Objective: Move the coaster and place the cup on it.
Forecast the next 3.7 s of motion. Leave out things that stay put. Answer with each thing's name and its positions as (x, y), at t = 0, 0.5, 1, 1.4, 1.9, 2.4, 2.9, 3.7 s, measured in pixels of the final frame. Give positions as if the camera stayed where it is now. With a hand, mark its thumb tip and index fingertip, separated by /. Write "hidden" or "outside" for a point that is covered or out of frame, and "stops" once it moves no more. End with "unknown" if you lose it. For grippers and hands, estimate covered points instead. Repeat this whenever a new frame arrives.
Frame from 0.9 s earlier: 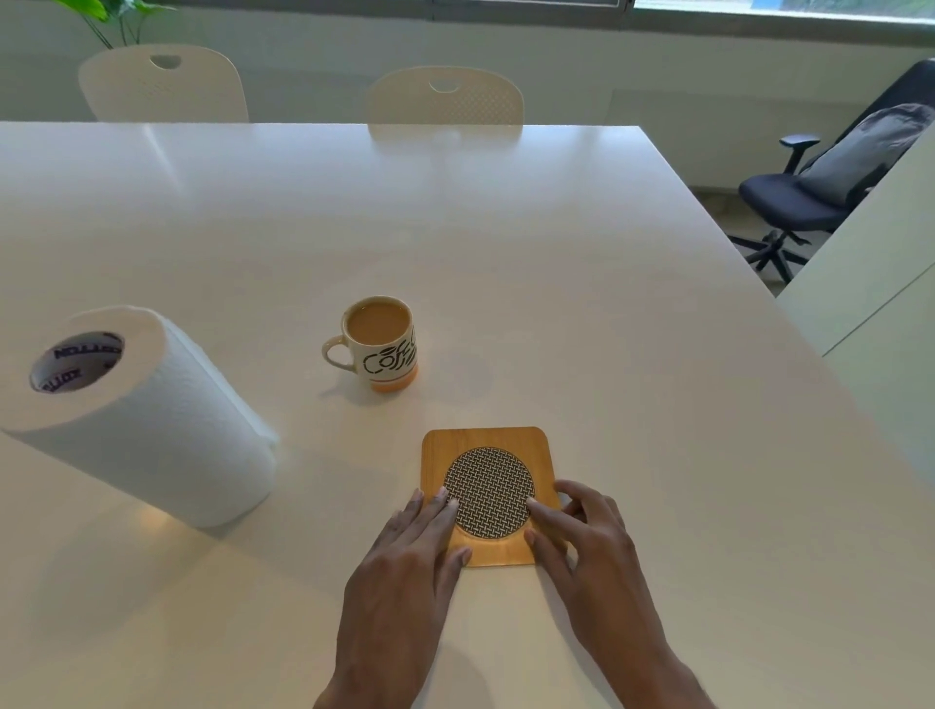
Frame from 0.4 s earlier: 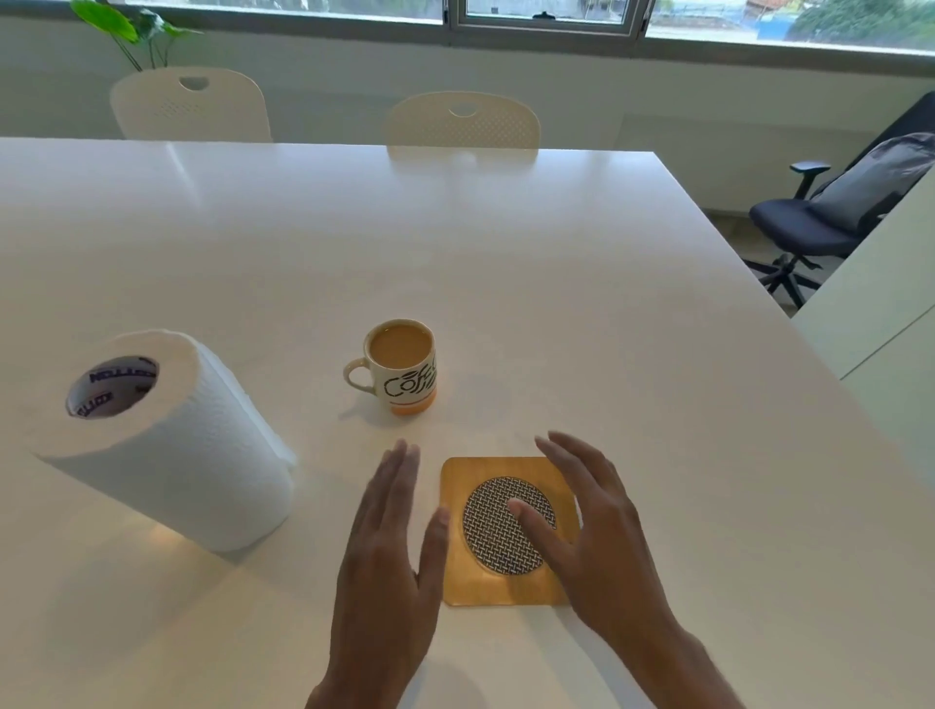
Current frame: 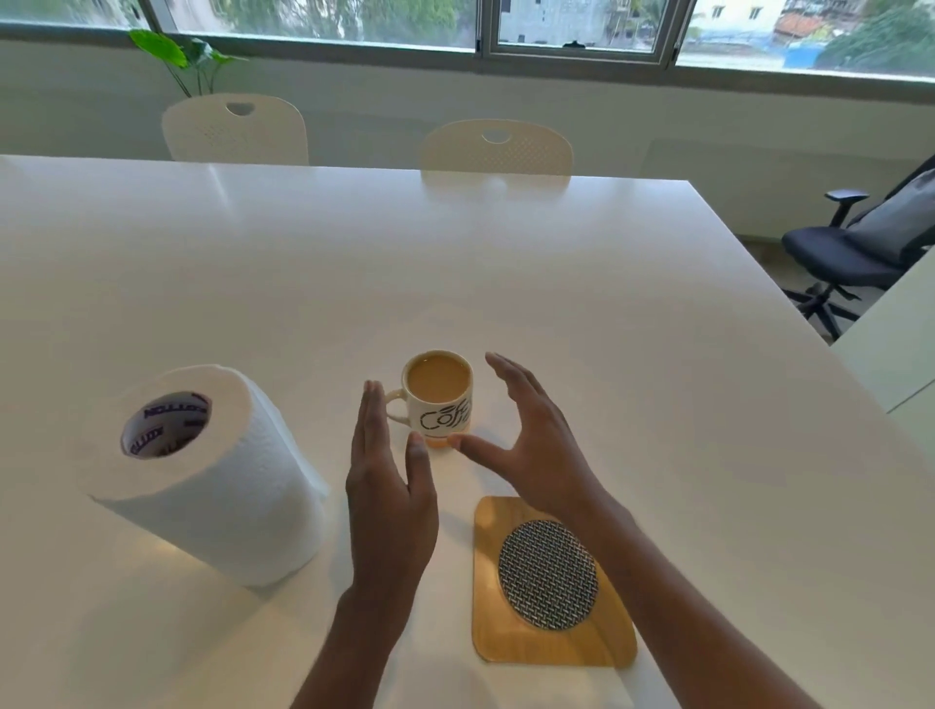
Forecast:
cream mug with coffee lettering: (438, 399) (440, 397) (442, 397) (471, 391) (529, 462) (564, 530) (567, 553) (564, 556)
left hand: (410, 432)/(371, 387) (393, 414)/(371, 387) (394, 412)/(388, 393) (413, 400)/(410, 377) (459, 464)/(465, 438) (490, 523)/(509, 503) (495, 550)/(514, 528) (489, 562)/(495, 520)
right hand: (449, 440)/(488, 355) (445, 434)/(453, 355) (447, 426)/(452, 358) (471, 424)/(483, 350) (515, 506)/(535, 414) (547, 589)/(570, 483) (552, 611)/(573, 503) (549, 623)/(579, 501)

